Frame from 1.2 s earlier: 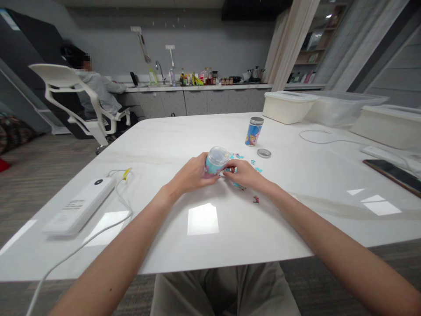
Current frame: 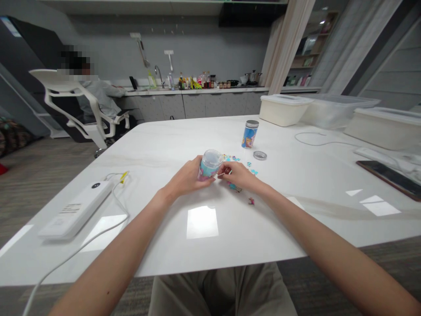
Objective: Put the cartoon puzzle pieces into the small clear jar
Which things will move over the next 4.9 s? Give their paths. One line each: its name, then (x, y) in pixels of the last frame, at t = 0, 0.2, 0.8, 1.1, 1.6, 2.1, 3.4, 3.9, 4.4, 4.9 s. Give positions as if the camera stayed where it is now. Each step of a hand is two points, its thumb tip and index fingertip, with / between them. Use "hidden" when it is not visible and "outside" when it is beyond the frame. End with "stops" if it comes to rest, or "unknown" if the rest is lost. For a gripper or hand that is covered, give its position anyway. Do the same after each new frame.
cartoon puzzle piece: (219, 176) (231, 151) hidden hidden hidden hidden hidden hidden hidden hidden
left hand: (214, 179)/(209, 164) (214, 180)/(209, 164) (215, 181)/(212, 164) (211, 164)/(202, 158) (214, 170)/(204, 160) (215, 174)/(208, 163) (217, 177)/(212, 162) stops
right hand: (222, 176)/(221, 176) (228, 151)/(232, 151) (225, 156)/(219, 154) (238, 164)/(237, 161) (236, 181)/(238, 179) (229, 181)/(233, 178) (229, 173)/(224, 167) (224, 183)/(222, 179) (226, 177)/(222, 179) (227, 178)/(222, 175)

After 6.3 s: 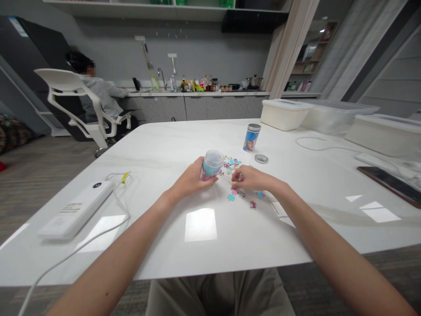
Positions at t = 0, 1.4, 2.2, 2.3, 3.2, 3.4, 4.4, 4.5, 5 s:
small clear jar with blue and pink label: (211, 164) (214, 166) (214, 168) (214, 167) (195, 159) (193, 160) (202, 165) (205, 165) (208, 167)
cartoon puzzle piece: (233, 185) (233, 182) (223, 158) hidden hidden hidden hidden hidden hidden
cartoon puzzle piece: hidden hidden hidden hidden hidden hidden (226, 147) (221, 148) (210, 155)
left hand: (216, 178)/(210, 168) (217, 180)/(213, 166) (218, 181)/(214, 166) (217, 181)/(213, 166) (204, 163)/(193, 158) (201, 164)/(191, 160) (206, 173)/(201, 163) (207, 175)/(203, 163) (209, 177)/(206, 165)
right hand: (233, 187)/(234, 185) (234, 181)/(234, 183) (237, 160)/(223, 160) (243, 159)/(227, 157) (211, 174)/(219, 155) (208, 172)/(213, 162) (227, 144)/(225, 143) (222, 144)/(222, 143) (219, 158)/(209, 158)

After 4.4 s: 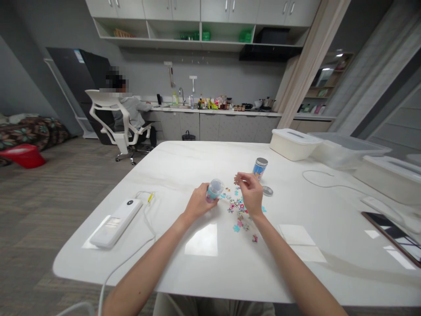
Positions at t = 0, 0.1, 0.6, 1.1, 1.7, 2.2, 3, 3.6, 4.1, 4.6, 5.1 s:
small clear jar with blue and pink label: (214, 190) (217, 191) (218, 193) (214, 190) (210, 188) (216, 192) (218, 196) (206, 185) (206, 185) (214, 192) (214, 190)
cartoon puzzle piece: (236, 180) (232, 182) (222, 187) hidden hidden hidden hidden hidden hidden hidden hidden
cartoon puzzle piece: hidden hidden hidden hidden hidden hidden hidden (216, 197) (220, 198) (221, 186) hidden
left hand: (217, 199)/(213, 189) (218, 200)/(215, 189) (219, 202)/(218, 191) (218, 197)/(214, 187) (216, 194)/(209, 184) (218, 201)/(214, 191) (220, 205)/(218, 194) (210, 193)/(203, 187) (210, 193)/(203, 187) (215, 201)/(213, 191) (215, 199)/(211, 190)
right hand: (237, 179)/(235, 176) (233, 179)/(233, 177) (230, 190)/(221, 190) (233, 197)/(234, 188) (225, 200)/(223, 196) (226, 198)/(222, 198) (227, 188)/(222, 188) (214, 200)/(213, 192) (217, 199)/(219, 200) (224, 187)/(219, 186) (225, 200)/(225, 197)

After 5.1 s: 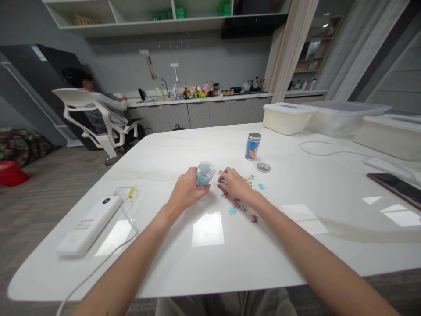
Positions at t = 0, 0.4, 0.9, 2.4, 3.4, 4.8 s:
right hand: (219, 185)/(219, 183) (221, 184)/(215, 179) (218, 179)/(216, 179) (228, 188)/(224, 182) (232, 193)/(228, 190) (236, 195)/(236, 193)

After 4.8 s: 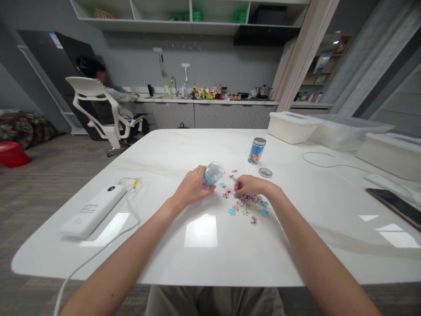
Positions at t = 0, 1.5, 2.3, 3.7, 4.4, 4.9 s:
small clear jar with blue and pink label: (212, 175) (209, 172) (209, 172) (213, 175) (201, 168) (209, 173)
cartoon puzzle piece: (226, 196) (226, 196) (226, 196) (226, 196) (217, 192) (224, 160)
left hand: (213, 186)/(209, 174) (210, 184)/(205, 176) (210, 184)/(206, 175) (211, 186)/(209, 177) (208, 176)/(199, 171) (211, 183)/(207, 174)
right hand: (236, 197)/(237, 195) (222, 189)/(220, 185) (225, 195)/(226, 192) (222, 166)/(217, 165) (217, 193)/(217, 190) (225, 162)/(223, 162)

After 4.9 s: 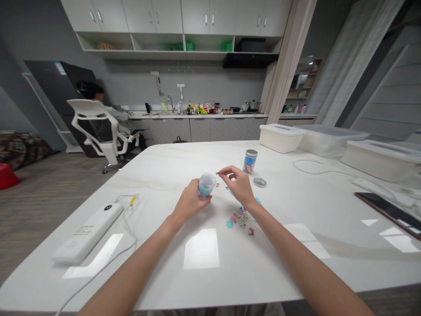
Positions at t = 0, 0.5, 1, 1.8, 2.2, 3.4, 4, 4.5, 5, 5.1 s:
small clear jar with blue and pink label: (206, 186) (201, 182) (201, 182) (200, 182) (200, 182) (213, 188) (212, 187) (212, 188) (215, 190) (217, 191)
cartoon puzzle piece: hidden hidden hidden hidden hidden hidden (235, 192) (235, 196) (235, 192) (237, 183)
left hand: (208, 196)/(204, 187) (204, 191)/(198, 186) (204, 192)/(198, 186) (203, 191)/(198, 184) (203, 191)/(197, 185) (213, 199)/(210, 190) (213, 199)/(209, 190) (213, 199)/(210, 189) (215, 201)/(213, 190) (216, 203)/(214, 191)
right hand: (220, 174)/(218, 175) (218, 183)/(214, 176) (218, 188)/(216, 188) (220, 188)/(217, 184) (215, 189)/(212, 186) (241, 203)/(246, 190) (234, 202)/(231, 195) (237, 201)/(232, 198) (235, 194)/(235, 192) (235, 184)/(237, 183)

